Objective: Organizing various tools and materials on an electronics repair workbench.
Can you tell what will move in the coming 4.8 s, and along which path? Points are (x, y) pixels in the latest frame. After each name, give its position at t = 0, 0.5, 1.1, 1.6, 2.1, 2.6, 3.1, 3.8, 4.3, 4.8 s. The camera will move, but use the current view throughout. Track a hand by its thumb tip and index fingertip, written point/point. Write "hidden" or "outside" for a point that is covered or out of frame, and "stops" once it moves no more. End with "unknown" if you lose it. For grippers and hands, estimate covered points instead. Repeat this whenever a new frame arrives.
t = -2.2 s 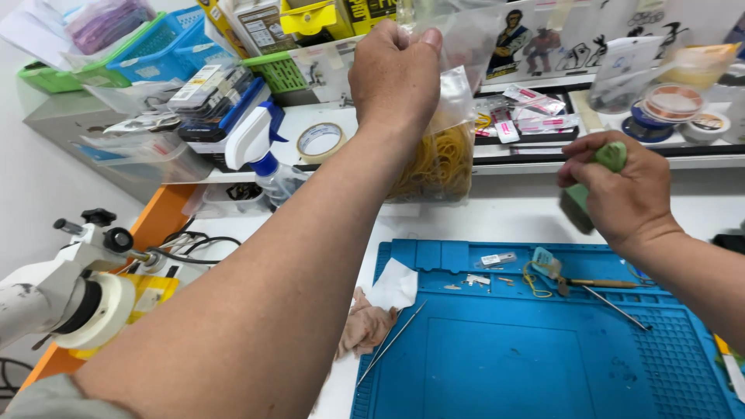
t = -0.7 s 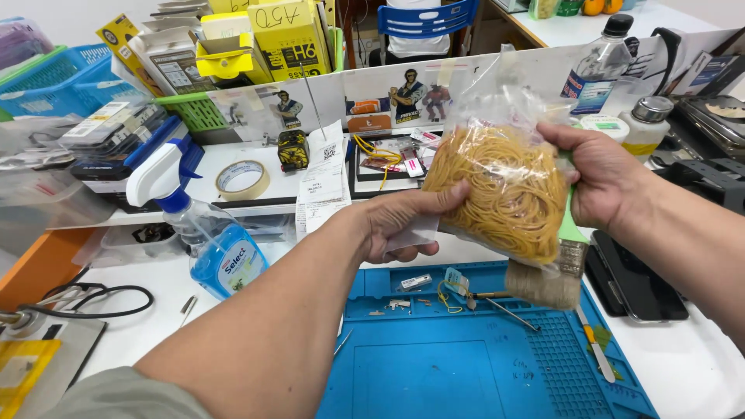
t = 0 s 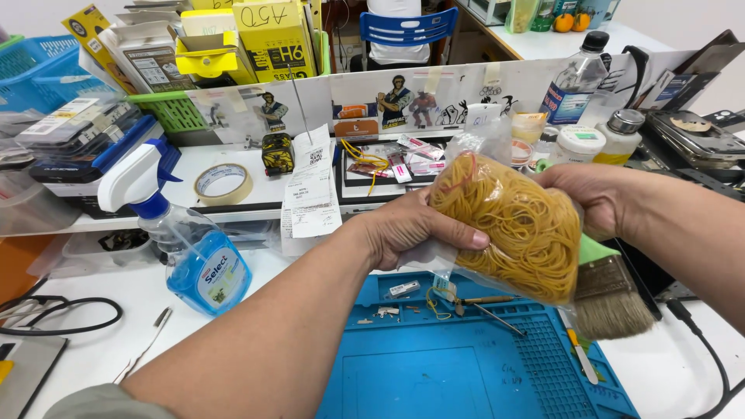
clear bag of yellow rubber bands: (508, 223) (526, 239) (511, 264) (493, 264) (486, 246) (442, 247) (414, 247) (420, 233) stops
green-handled paintbrush: (597, 258) (631, 297) (597, 252) (559, 310) (523, 291) (561, 293) (584, 260) (712, 335) (590, 361) (586, 341)
small clear zip bag: (428, 256) (437, 251) (428, 248) (426, 249) (471, 257) (415, 253) (391, 254) (541, 253) (455, 338) (430, 342)
left hand: (482, 244)/(497, 206) (489, 224)/(514, 198) (484, 224)/(502, 225) (455, 205)/(443, 247) (483, 223)/(487, 244) (428, 225)/(429, 235) (391, 235)/(389, 243) (560, 225)/(550, 247) (461, 287)/(448, 280) (490, 142)/(465, 152)
right hand: (519, 188)/(510, 201) (525, 203)/(517, 218) (493, 183)/(480, 207) (503, 236)/(486, 240) (521, 240)/(512, 249) (526, 236)/(523, 241) (584, 190)/(583, 193) (591, 317)/(566, 312) (533, 303)/(535, 316) (553, 283)/(570, 293)

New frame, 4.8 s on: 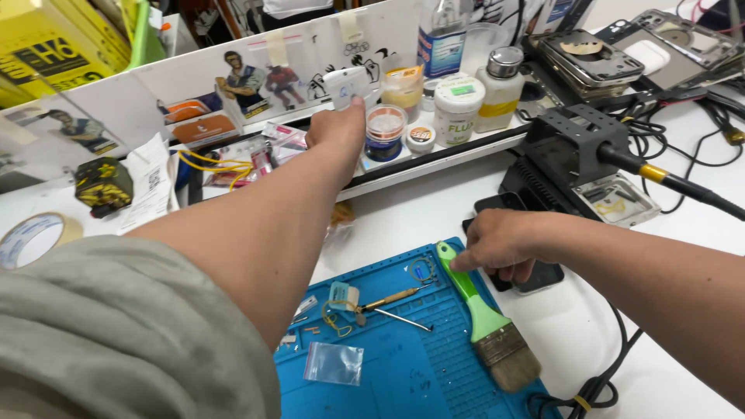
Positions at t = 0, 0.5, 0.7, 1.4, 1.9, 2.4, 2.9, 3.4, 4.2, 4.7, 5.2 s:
clear spool of copper wire: (384, 121) (394, 122) (382, 109) (383, 152) (388, 184) (274, 206) (212, 220) (164, 227) (231, 190) (170, 184) (227, 268)
left hand: (364, 108)/(344, 124) (378, 115)/(358, 115) (367, 96)/(357, 100) (340, 165)/(358, 194) (323, 206)/(327, 197) (279, 173)/(284, 191) (216, 192)/(222, 208) (168, 210)/(180, 220) (215, 177)/(251, 180) (167, 164)/(195, 164) (249, 197)/(286, 218)
right hand: (453, 262)/(476, 263) (442, 222)/(443, 226) (440, 193)/(435, 194) (405, 144)/(390, 133) (411, 167)/(404, 167) (335, 225)/(328, 245) (366, 189)/(367, 210) (427, 129)/(426, 140) (455, 18)/(453, 35) outside (436, 55)/(440, 65)

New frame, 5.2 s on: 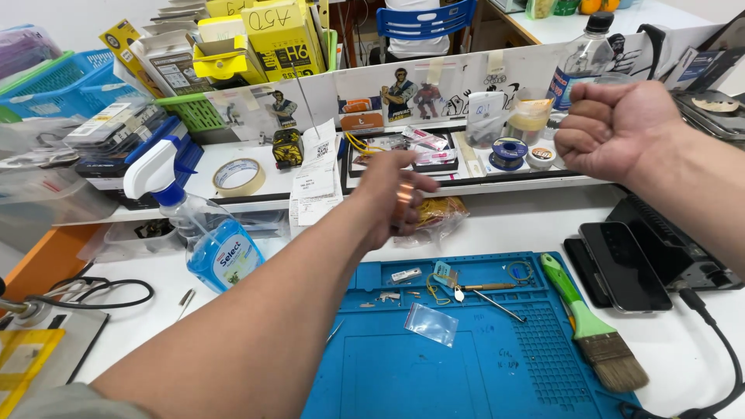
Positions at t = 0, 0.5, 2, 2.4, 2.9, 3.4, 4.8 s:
clear spool of copper wire: (403, 203) (526, 225) (492, 161) (511, 146) (515, 145) stops
left hand: (420, 162)/(438, 186) (575, 188)/(575, 211) (533, 140)/(508, 144) (532, 165)/(517, 117) (588, 144)/(571, 149) (506, 179)/(501, 182) outside
right hand: (585, 87)/(588, 93) (569, 95)/(570, 103) (621, 156)/(609, 167) (633, 178)/(618, 190) (610, 166)/(597, 180) (564, 186)/(551, 205) outside

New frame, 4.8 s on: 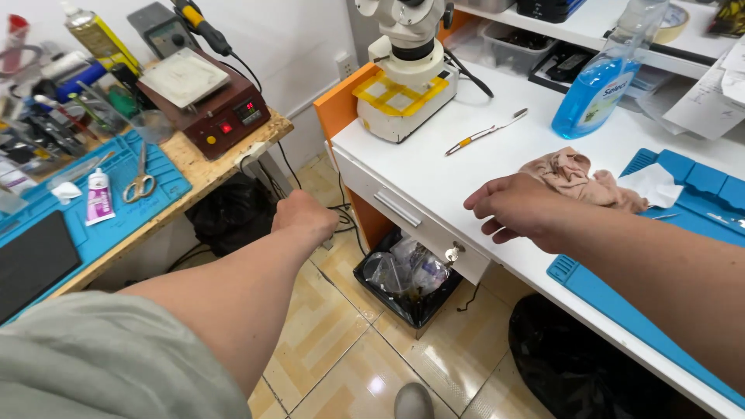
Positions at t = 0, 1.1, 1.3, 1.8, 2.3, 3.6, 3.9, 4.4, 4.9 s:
labelled bubble wrap pouch: hidden hidden hidden hidden hidden (667, 148) (654, 161) (588, 166) (567, 152)
bunch of paper receipts: (712, 81) (712, 81) (712, 81) (712, 81) (712, 81) outside outside outside outside
left hand: (322, 222)/(315, 215) (371, 141)/(398, 172) (383, 110)/(402, 133) (503, 80)/(515, 108) (604, 110)/(608, 115) (658, 164)/(654, 175) (621, 179)/(628, 184) (540, 185)/(549, 185) (505, 183)/(509, 186)
right hand: (478, 212)/(471, 210) (369, 152)/(351, 157) (415, 164)/(410, 170) (560, 170)/(554, 178) (719, 147)/(708, 152) outside (740, 155)/(727, 140) (652, 161)/(655, 165) (644, 148)/(652, 128)

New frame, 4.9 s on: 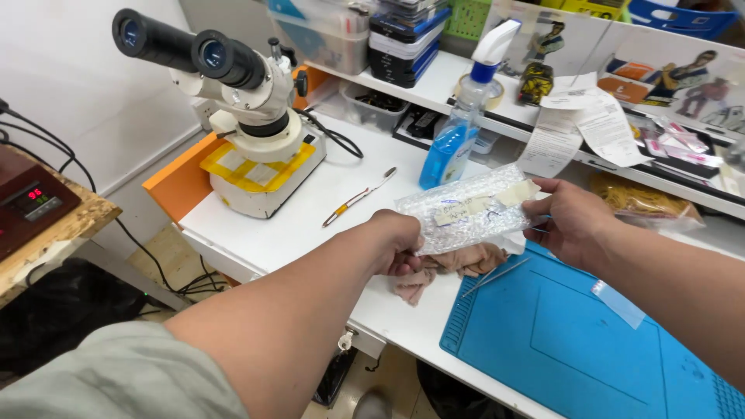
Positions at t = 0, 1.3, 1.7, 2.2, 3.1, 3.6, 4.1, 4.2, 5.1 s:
labelled bubble wrap pouch: (468, 209) (344, 324) (302, 349) (360, 342) (273, 304) (254, 318) (313, 332) (338, 335) (354, 316)
white drawer with key: (332, 328) (332, 328) (332, 328) (293, 292) (263, 373) (256, 388) (263, 413) stops
left hand: (416, 244)/(420, 245) (252, 307)/(261, 304) (199, 341)/(195, 340) (298, 292)/(298, 289) (239, 382)/(248, 380) (219, 407)/(234, 403) outside (258, 397)/(243, 398) (286, 384)/(309, 354)
right hand: (530, 205)/(532, 185) (411, 311)/(401, 305) (358, 329)/(356, 330) (419, 324)/(412, 320) (337, 310)/(335, 311) (309, 314)/(310, 317) (365, 348)/(369, 348) (377, 356)/(378, 362) (389, 339)/(372, 342)

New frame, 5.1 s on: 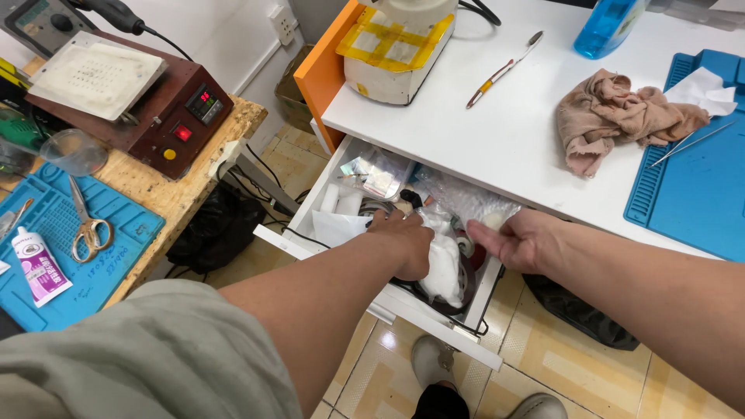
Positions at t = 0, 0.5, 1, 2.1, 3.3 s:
white drawer with key: (396, 291) (387, 285) (402, 248) (414, 245) (393, 237)
thin black cable: (431, 305) (431, 305) (431, 305) (431, 305) (370, 166)
left hand: (412, 262)/(425, 238) (351, 220)/(290, 208) (371, 214)/(336, 215) (397, 236)/(392, 230) (395, 267)/(378, 223)
right hand: (501, 224)/(482, 229) (521, 242)/(520, 248) (606, 213)/(601, 209) (521, 290)/(511, 278) (418, 162)/(412, 169)

